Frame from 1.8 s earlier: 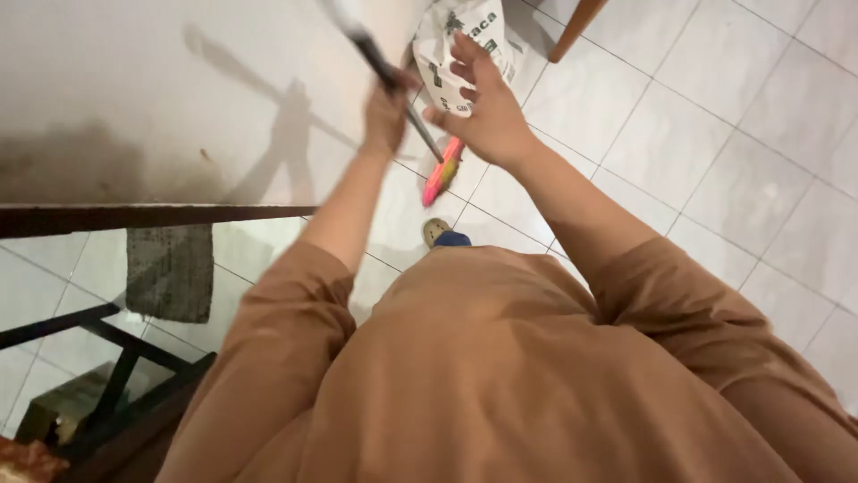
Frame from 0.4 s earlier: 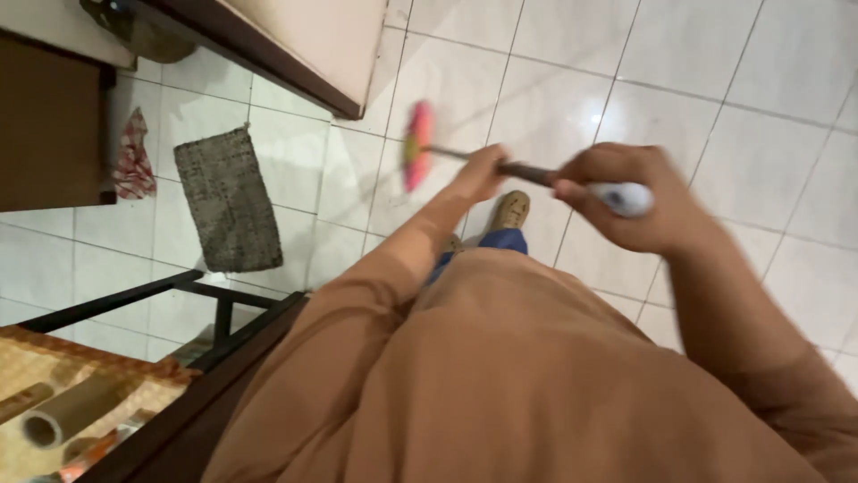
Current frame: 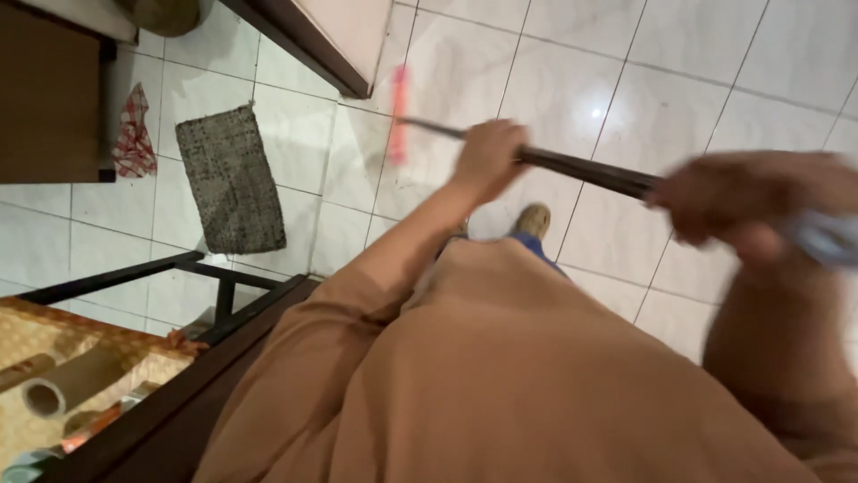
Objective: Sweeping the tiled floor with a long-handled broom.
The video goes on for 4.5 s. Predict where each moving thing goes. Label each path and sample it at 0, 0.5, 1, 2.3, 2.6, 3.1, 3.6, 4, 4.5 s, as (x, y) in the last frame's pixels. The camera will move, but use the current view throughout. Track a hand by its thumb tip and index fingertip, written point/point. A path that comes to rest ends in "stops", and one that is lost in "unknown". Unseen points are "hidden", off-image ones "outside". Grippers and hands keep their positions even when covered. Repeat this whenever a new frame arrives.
long-handled broom with pink head: (503, 148) (529, 175) (457, 195) (449, 222) (540, 161) (415, 244) (741, 147) (764, 227) (679, 252)
left hand: (532, 158)/(516, 151) (527, 154)/(529, 155) (464, 176)/(447, 185) (456, 211)/(442, 210) (539, 154)/(528, 158) (424, 234)/(412, 233) (699, 130)/(684, 122) (708, 180)/(685, 181) (649, 211)/(618, 201)
right hand: (734, 239)/(711, 232) (586, 252)/(604, 245) (586, 219)/(590, 214) (529, 226)/(526, 224) (589, 172)/(621, 153) (499, 252)/(511, 244) outside outside (800, 281)/(805, 273)

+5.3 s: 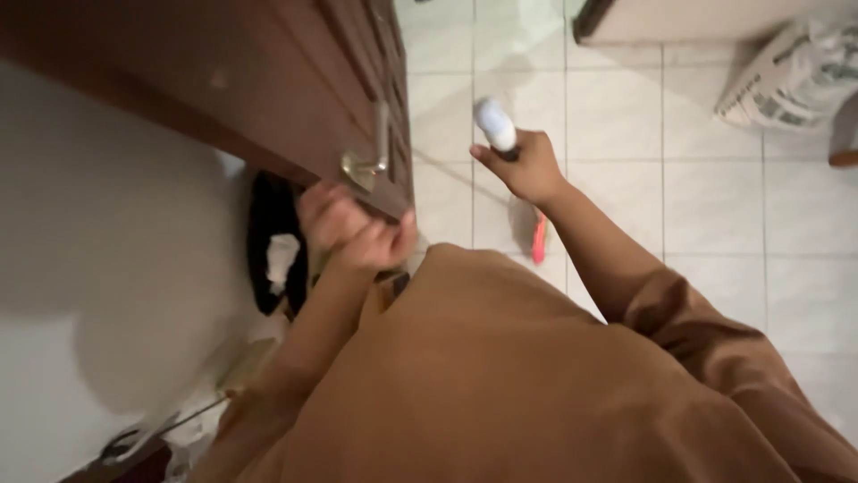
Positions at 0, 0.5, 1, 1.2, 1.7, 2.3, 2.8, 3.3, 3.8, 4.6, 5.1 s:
long-handled broom with pink head: (517, 168) (488, 202) (577, 244) (629, 239) (652, 188) (509, 31) (436, 11) outside (500, 39) outside (562, 33)
dark brown wooden door with metal lever handle: (275, 81) (342, 119) (478, 101) (500, 91) (510, 70) outside stops
left hand: (406, 197)/(382, 207) (382, 175)/(328, 140) (489, 165)/(473, 103) (531, 140)/(523, 78) (596, 82)/(602, 31) (519, 56)/(513, 40) (456, 35)/(437, 18) outside/(476, 2) (490, 71)/(480, 65) outside (553, 28)/(546, 52)
right hand: (475, 153)/(498, 164) (455, 179)/(472, 190) (555, 215)/(561, 217) (616, 209)/(625, 216) (663, 134)/(651, 135) outside (470, 15)/(467, 0) outside outside outside outside

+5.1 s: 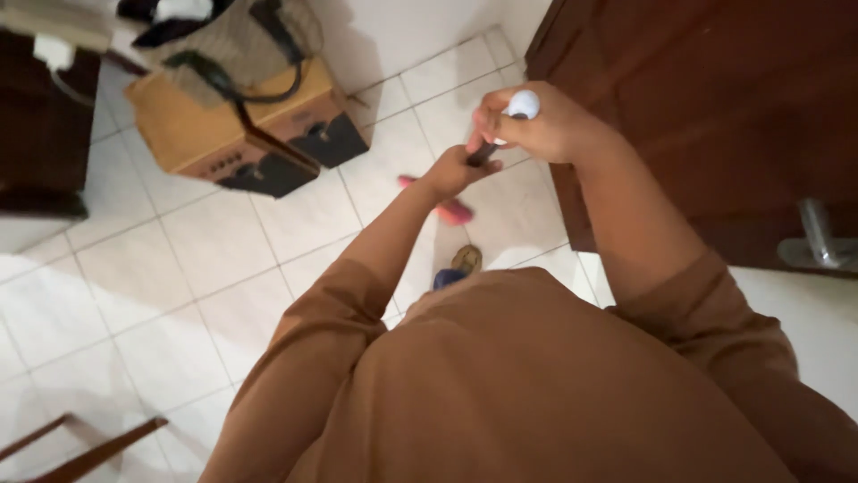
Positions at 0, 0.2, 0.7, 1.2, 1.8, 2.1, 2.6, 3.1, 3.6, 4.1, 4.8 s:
long-handled broom with pink head: (469, 164) (405, 219) (522, 256) (512, 245) (502, 116) (475, 171) (434, 269) (548, 259) (640, 254) (533, 253) (359, 291)
dark brown wooden door with metal lever handle: (711, 121) (711, 121) (711, 121) (711, 121) (711, 121) (711, 121) (711, 121) (711, 121) (713, 161) (720, 171) (524, 105)
left hand: (500, 166)/(484, 174) (438, 216)/(424, 223) (568, 245)/(558, 228) (534, 241)/(515, 240) (516, 117)/(509, 111) (490, 193)/(483, 176) (458, 254)/(443, 251) (585, 265)/(559, 258) (698, 262)/(670, 242) (563, 254)/(542, 260) (387, 277)/(380, 275)
right hand: (473, 119)/(479, 145) (431, 167)/(439, 197) (572, 310)/(570, 287) (564, 245)/(562, 245) (546, 167)/(540, 146) (512, 253)/(514, 238) (466, 249)/(476, 252) (680, 228)/(731, 165) (740, 234)/(810, 194) (682, 245)/(714, 193) (454, 224)/(456, 190)

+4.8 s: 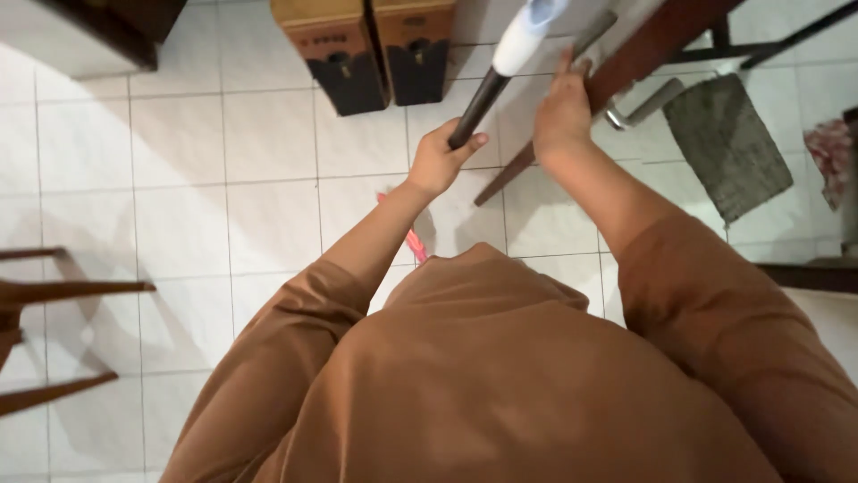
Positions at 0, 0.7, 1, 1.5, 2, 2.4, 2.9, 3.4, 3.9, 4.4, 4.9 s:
long-handled broom with pink head: (449, 148) (415, 79) (411, 74) (452, 36) (409, 77) (313, 121) (301, 128) (224, 92) (224, 69) outside outside
dark brown wooden door with metal lever handle: (630, 67) outside outside outside stops
left hand: (485, 138)/(473, 142) (434, 52)/(423, 59) (420, 43)/(415, 57) (454, 49)/(436, 35) (430, 74)/(422, 59) (356, 125)/(352, 122) (353, 131)/(347, 131) (291, 85)/(282, 88) (276, 89)/(272, 95) outside/(184, 0) outside
right hand: (549, 128)/(563, 97) outside outside outside (400, 67)/(399, 53) (308, 70)/(304, 61) (289, 98)/(283, 87) outside (210, 5)/(209, 3) outside outside

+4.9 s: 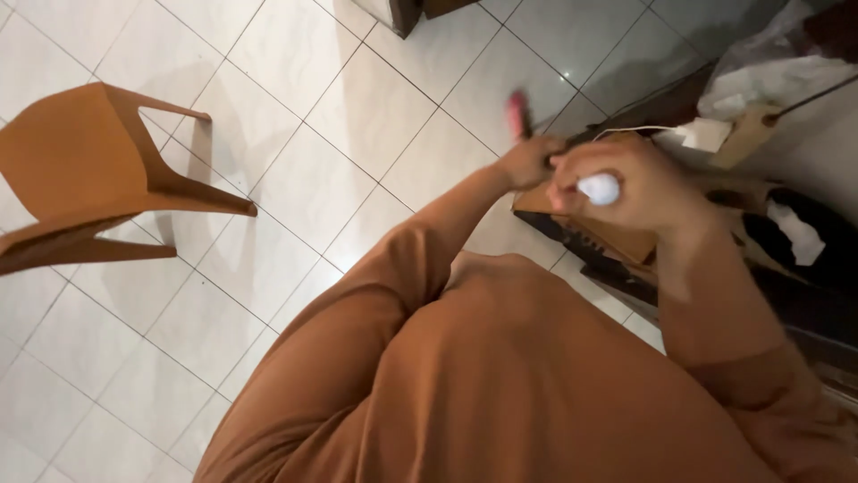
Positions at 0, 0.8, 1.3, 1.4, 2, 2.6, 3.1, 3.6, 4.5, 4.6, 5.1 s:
long-handled broom with pink head: (550, 158) (539, 125) (554, 116) (521, 134) (493, 77) (601, 12) (503, 30) (668, 22) (591, 37) (599, 53) (408, 128)
left hand: (559, 174)/(567, 157) (560, 164)/(570, 149) (553, 147)/(559, 137) (518, 168)/(522, 157) (531, 110)/(513, 91) (587, 54)/(589, 46) (509, 69)/(498, 64) (668, 66)/(669, 67) (615, 67)/(607, 60) (617, 81)/(606, 81) (429, 137)/(419, 128)
right hand: (554, 206)/(561, 198) (613, 172)/(623, 178) (515, 160)/(524, 147) (506, 170)/(521, 157) (613, 81)/(608, 93) (575, 49)/(579, 47) (534, 75)/(533, 57) (618, 39)/(630, 30) outside (737, 3)/(733, 6) (482, 175)/(489, 155)

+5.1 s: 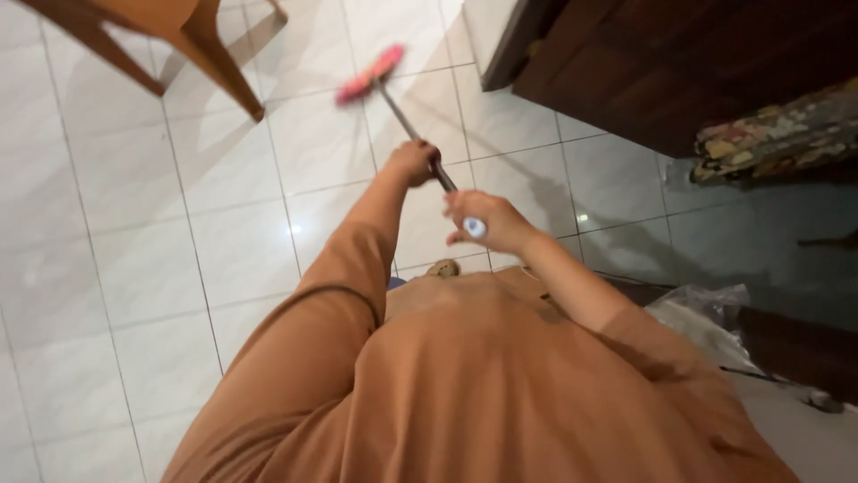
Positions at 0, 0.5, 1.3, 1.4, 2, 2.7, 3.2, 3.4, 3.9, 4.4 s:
long-handled broom with pink head: (424, 153) (267, 303) outside (240, 458) outside outside outside outside outside outside
left hand: (437, 174)/(436, 161) (332, 243)/(310, 241) (289, 433)/(277, 433) (271, 381)/(254, 384) (202, 482)/outside outside outside outside outside outside
right hand: (447, 233)/(463, 222) (310, 301)/(319, 279) outside outside outside outside outside outside outside outside

